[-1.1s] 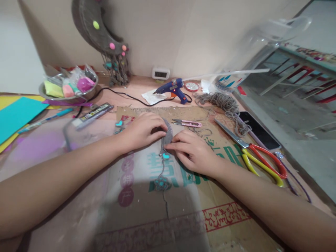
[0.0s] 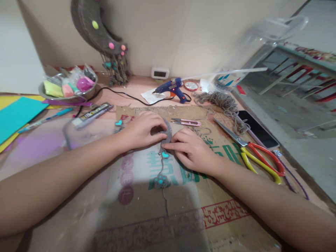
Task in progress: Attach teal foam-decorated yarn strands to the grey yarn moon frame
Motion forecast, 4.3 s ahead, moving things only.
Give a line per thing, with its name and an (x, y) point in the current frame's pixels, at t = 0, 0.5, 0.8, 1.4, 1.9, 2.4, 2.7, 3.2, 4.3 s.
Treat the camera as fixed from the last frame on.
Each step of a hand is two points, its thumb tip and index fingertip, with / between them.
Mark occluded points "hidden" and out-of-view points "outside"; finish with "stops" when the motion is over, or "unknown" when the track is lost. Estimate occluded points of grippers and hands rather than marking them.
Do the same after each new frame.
left hand: (166, 136)/(166, 131) (165, 133)/(166, 130) (165, 132)/(166, 130) (165, 132)/(166, 130) (166, 132)/(167, 130) (166, 133)/(167, 130) (164, 129)/(166, 129) (166, 134)/(166, 131) (161, 121)/(161, 126)
right hand: (174, 148)/(162, 147) (174, 148)/(162, 148) (174, 148)/(161, 148) (174, 148)/(162, 148) (174, 149)/(162, 148) (174, 148)/(161, 147) (176, 145)/(165, 141) (173, 147)/(162, 147) (174, 148)/(162, 148)

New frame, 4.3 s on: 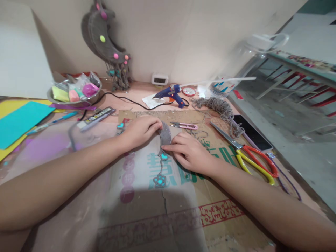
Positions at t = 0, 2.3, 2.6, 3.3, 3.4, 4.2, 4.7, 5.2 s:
grey yarn moon frame with one teal charm strand: (165, 133) (166, 135) (167, 135) (170, 121) (172, 115) (185, 96) (157, 108) (124, 95)
left hand: (161, 124)/(161, 129) (164, 134)/(164, 132) (163, 132)/(164, 129) (160, 114)/(167, 101) (162, 110)/(169, 96) (147, 83)/(157, 113) (154, 126)/(148, 133) (125, 115)/(124, 126)

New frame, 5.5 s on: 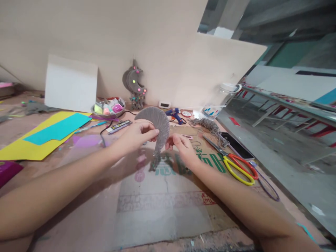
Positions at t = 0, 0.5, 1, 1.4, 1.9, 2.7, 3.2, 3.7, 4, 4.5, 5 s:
grey yarn moon frame with one teal charm strand: (161, 122) (160, 134) (161, 132) (164, 130) (164, 129) (164, 130) (164, 129) (164, 129) (165, 129) (166, 127) (164, 130)
left hand: (160, 131)/(155, 140) (160, 142)/(156, 147) (160, 143)/(158, 148) (161, 143)/(163, 147) (161, 145)/(162, 148) unknown
right hand: (173, 135)/(165, 144) (165, 141)/(167, 146) (165, 140)/(166, 145) (166, 139)/(167, 144) (166, 139)/(166, 143) (166, 139)/(166, 144) (167, 139)/(166, 143) (166, 139)/(166, 143) (167, 139)/(166, 142) (168, 137)/(168, 142) (166, 140)/(166, 143)

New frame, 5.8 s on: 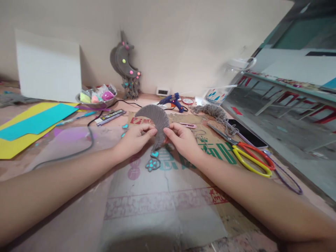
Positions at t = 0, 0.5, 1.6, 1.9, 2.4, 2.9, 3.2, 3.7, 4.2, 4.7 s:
grey yarn moon frame with one teal charm strand: (160, 118) (181, 90) (228, 36) (225, 39) (162, 123) (165, 129) stops
yarn strand with teal foam charms: (125, 127) (125, 127) (125, 127) (125, 127) (125, 127) (120, 115) (117, 106) (133, 111) (134, 129) (137, 137)
left hand: (157, 130)/(155, 137) (157, 129)/(153, 133) (176, 140)/(176, 139) (167, 136)/(171, 135) (129, 120)/(129, 124) (126, 121)/(126, 121) (123, 101)/(128, 99) (136, 103)/(141, 100) (141, 116)/(145, 116) (142, 124)/(148, 125)
right hand: (163, 129)/(164, 133) (185, 108)/(184, 117) (211, 93)/(211, 100) (207, 96)/(207, 100) (169, 131)/(172, 134) (171, 129)/(171, 123) (172, 125)/(175, 130) (175, 121)/(175, 125) (170, 126)/(172, 132) (170, 128)/(170, 129)

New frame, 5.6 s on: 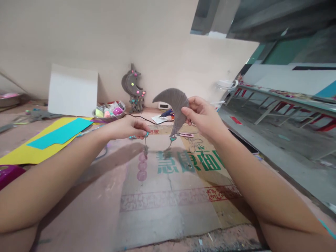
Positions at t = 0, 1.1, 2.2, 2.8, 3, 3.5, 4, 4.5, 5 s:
grey yarn moon frame with one teal charm strand: (178, 102) (184, 96) (168, 115) (164, 116) (163, 115) (161, 111) (159, 114) (154, 141) (161, 143)
yarn strand with teal foam charms: (146, 142) (130, 135) (165, 140) (166, 140) (166, 140) (166, 138) (171, 136) (173, 132) (159, 152)
left hand: (146, 135)/(151, 134) (141, 131)/(138, 131) (165, 133)/(162, 136) (163, 136)/(163, 140) (162, 133)/(161, 137) (162, 128)/(158, 130) (163, 127)/(157, 135) (162, 136)/(161, 141) (171, 144)/(168, 148)
right hand: (181, 109)/(182, 108) (186, 104)/(189, 101) (171, 120)/(173, 119) (167, 123)/(167, 121) (167, 123)/(167, 120) (167, 124)/(167, 118) (173, 128)/(165, 118) (174, 123)/(171, 122) (175, 148)/(169, 147)

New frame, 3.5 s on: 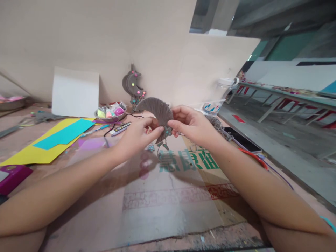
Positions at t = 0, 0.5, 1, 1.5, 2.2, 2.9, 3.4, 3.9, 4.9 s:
grey yarn moon frame with one teal charm strand: (161, 111) (160, 114) (155, 140) (160, 142) (161, 137) stops
yarn strand with teal foam charms: (166, 137) (172, 135) (174, 131) (160, 151) hidden hidden (158, 149) stops
blue hot glue gun: (172, 112) (172, 112) (172, 112) (172, 112) (172, 112) (176, 110) (190, 113) (183, 137) (182, 140)
left hand: (163, 127)/(159, 129) (164, 126)/(158, 134) (163, 135)/(162, 140) (172, 143)/(170, 147) (180, 150)/(174, 151) (182, 156)/(182, 154) (161, 141)/(163, 140) (158, 143)/(160, 141) (158, 142)/(159, 144)
right hand: (168, 123)/(168, 117) (173, 127)/(166, 117) (174, 122)/(172, 121) (176, 147)/(170, 146) (184, 120)/(184, 114) (175, 115)/(177, 113) (184, 123)/(182, 124) (182, 146)/(181, 149) (180, 149)/(183, 152)

